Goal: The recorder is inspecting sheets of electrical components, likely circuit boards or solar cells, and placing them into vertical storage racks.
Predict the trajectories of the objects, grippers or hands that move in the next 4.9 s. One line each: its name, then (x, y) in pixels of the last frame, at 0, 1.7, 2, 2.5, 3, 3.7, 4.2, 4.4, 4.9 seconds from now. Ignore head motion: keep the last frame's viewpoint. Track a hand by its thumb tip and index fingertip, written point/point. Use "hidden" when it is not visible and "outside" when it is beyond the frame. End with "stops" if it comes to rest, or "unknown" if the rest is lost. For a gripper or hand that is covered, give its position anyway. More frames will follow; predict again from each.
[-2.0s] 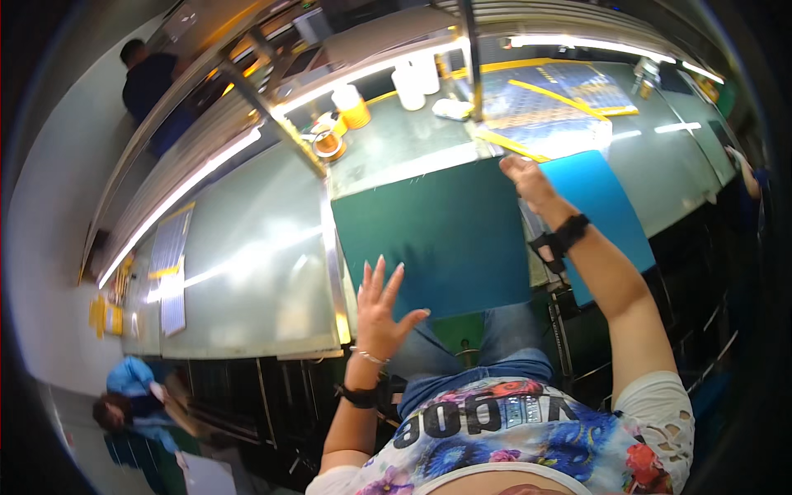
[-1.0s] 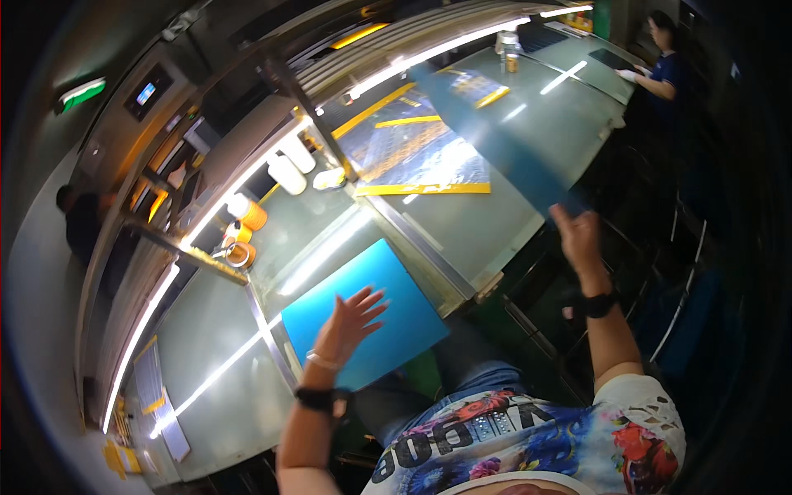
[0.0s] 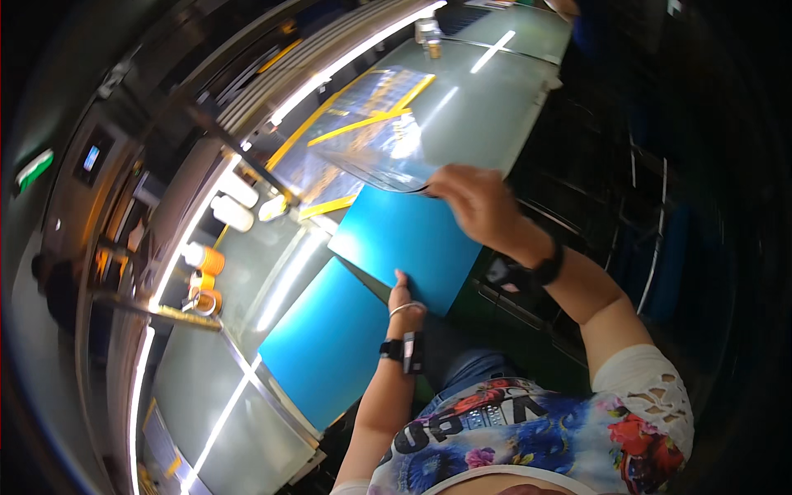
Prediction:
blue circuit board panel: (324, 340) (324, 340) (324, 340) (324, 340) (324, 340) (324, 340) (324, 340) (333, 353) (342, 345)
blue circuit board panel: (406, 243) (424, 223) stops
clear film with black stripes: (377, 167) (344, 344) (345, 343) (351, 341) (348, 342) (350, 340) (350, 340) (347, 342) (352, 338)
left hand: (395, 267)/(412, 267) (301, 391)/(304, 386) (296, 385)/(300, 381) (281, 354)/(264, 347) (284, 354)/(270, 348) (288, 350)/(266, 347) (332, 388)/(296, 389) (371, 430)/(339, 435) (342, 421)/(351, 419)
right hand: (440, 188)/(441, 188) (439, 325)/(446, 322) (441, 323)/(447, 321) (444, 324)/(449, 319) (431, 321)/(414, 301) (358, 268)/(349, 243) (464, 329)/(451, 314) (444, 304)/(442, 312) (421, 330)/(413, 324)

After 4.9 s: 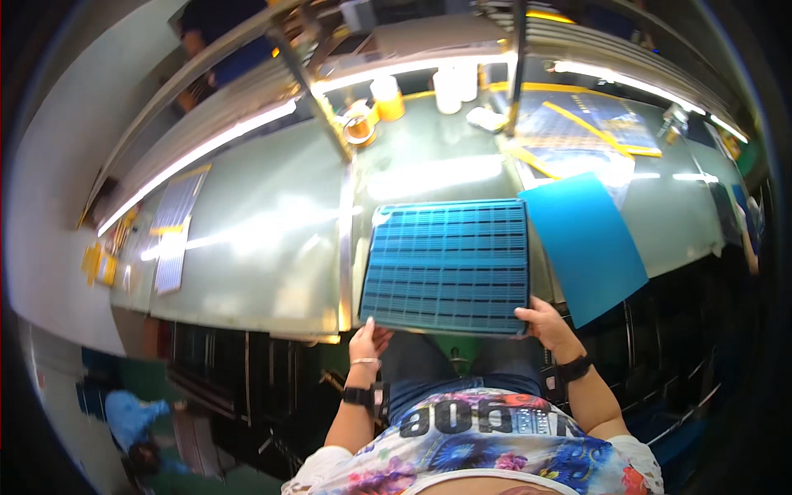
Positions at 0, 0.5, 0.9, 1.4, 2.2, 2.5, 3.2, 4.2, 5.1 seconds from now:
blue circuit board panel: (448, 265) (542, 97) outside hidden hidden hidden hidden hidden hidden
blue circuit board panel: (587, 245) (587, 245) (587, 245) (587, 245) (569, 239) (345, 264) outside outside outside
clear film with black stripes: (448, 266) (536, 100) outside hidden hidden hidden hidden hidden hidden
left hand: (372, 319)/(378, 324) (410, 246)/(411, 202) (448, 326)/(439, 286) (442, 334)/(437, 294) (468, 340)/(462, 325) (325, 454)/(332, 417) outside outside outside
right hand: (519, 312)/(511, 302) (606, 259)/(604, 234) (606, 3)/outside (622, 149)/(631, 154) (634, 296)/(628, 289) (492, 266)/(481, 257) (407, 267)/(387, 252) unknown

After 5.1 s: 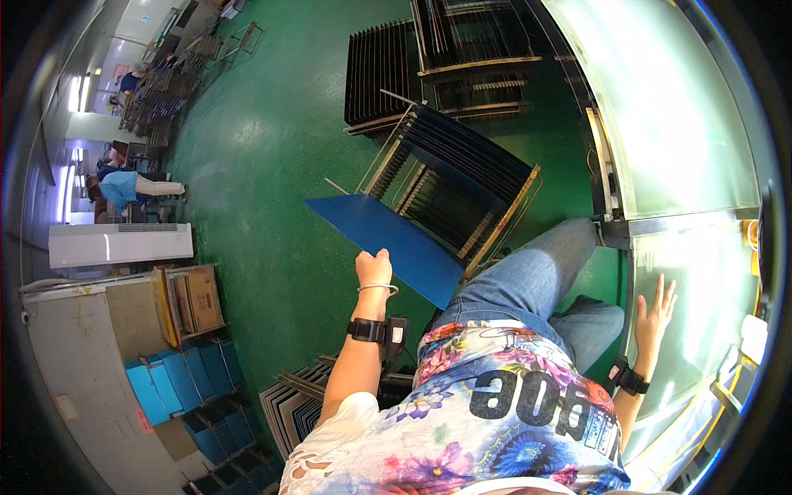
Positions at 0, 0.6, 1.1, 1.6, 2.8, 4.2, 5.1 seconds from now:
blue circuit board panel: (390, 245) (388, 243) (392, 239) (395, 229) (466, 171) (372, 212) (411, 207)
left hand: (384, 251)/(381, 261) (380, 245)/(377, 254) (386, 246)/(381, 251) (398, 223)/(382, 232) (461, 142)/(465, 153) (309, 200)/(305, 221) (397, 207)/(402, 223)

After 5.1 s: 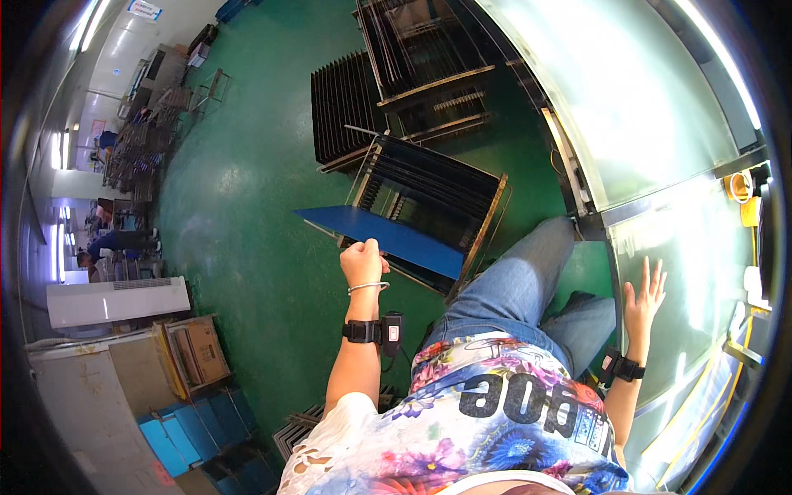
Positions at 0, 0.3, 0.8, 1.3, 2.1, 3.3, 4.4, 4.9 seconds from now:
left hand: (371, 241)/(378, 256) (380, 245)/(386, 258) (385, 240)/(393, 252) (389, 227)/(394, 244) (460, 251)/(456, 258) (627, 236)/(633, 208) (625, 242)/(635, 218) unknown

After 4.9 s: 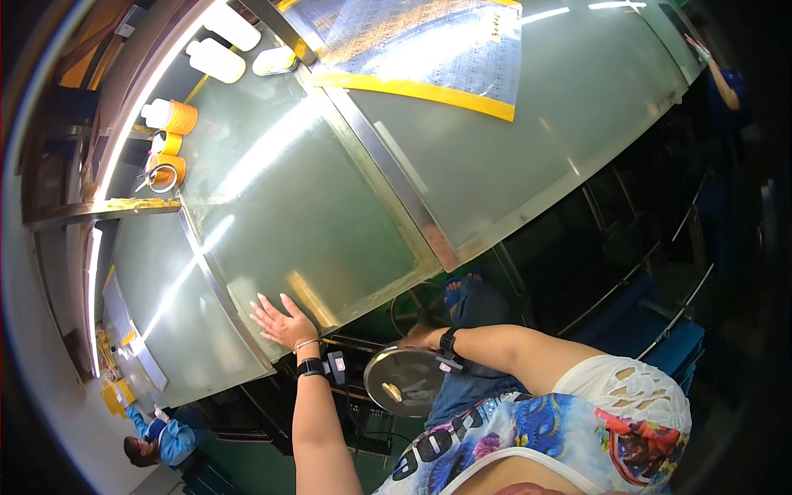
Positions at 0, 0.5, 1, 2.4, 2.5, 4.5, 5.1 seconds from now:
round metal lamp: (405, 380) (361, 305) hidden hidden hidden hidden hidden
large blue circuit board panel: hidden hidden hidden (675, 233) (667, 230) (307, 264) (307, 264)
clear film with black grid pattern: hidden hidden hidden hidden hidden (553, 74) (497, 108)
large blue circuit board panel: hidden hidden hidden hidden hidden (553, 74) (497, 108)
clear film with black circuit pattern: hidden hidden hidden hidden hidden (572, 71) (509, 99)
right hand: (399, 347)/(409, 345) (388, 277)/(382, 271) (520, 284)/(520, 283) (635, 323)/(637, 316) (628, 325)/(632, 315) (577, 297)/(584, 266) (500, 267)/(512, 222)

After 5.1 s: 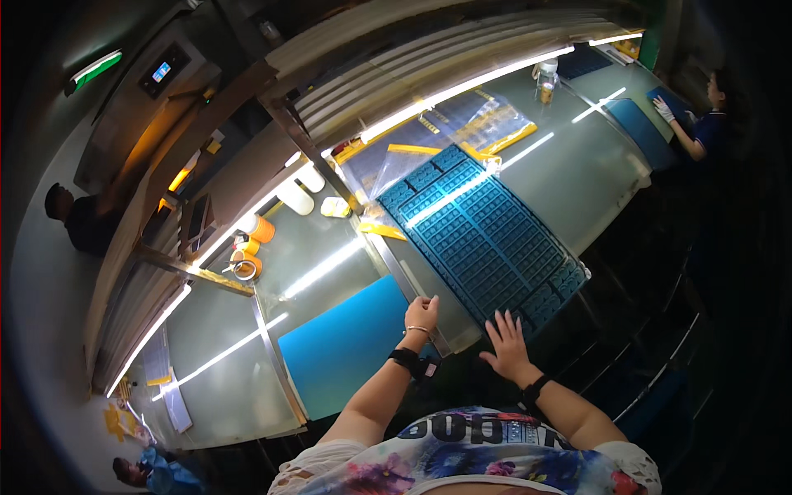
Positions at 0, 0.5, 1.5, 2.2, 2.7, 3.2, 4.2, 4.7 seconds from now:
clear film with black grid pattern: (483, 241) (483, 241) (492, 217) (455, 272) (413, 309) (267, 327) (367, 349) (374, 348)
large blue circuit board panel: (483, 241) (483, 241) (477, 266) (467, 246) stops
left hand: (439, 299)/(428, 299) (456, 309)/(456, 315) (484, 331)/(474, 307) (463, 301)/(477, 309) (341, 327)/(346, 324) (210, 379)/(212, 369) (285, 349)/(288, 349) (293, 350)/(292, 353)
right hand: (484, 354)/(489, 321) (472, 357)/(477, 318) (522, 260)/(521, 264) (529, 301)/(520, 298) (495, 337)/(495, 334) (363, 302)/(363, 304) (456, 357)/(461, 357) (459, 356)/(463, 356)

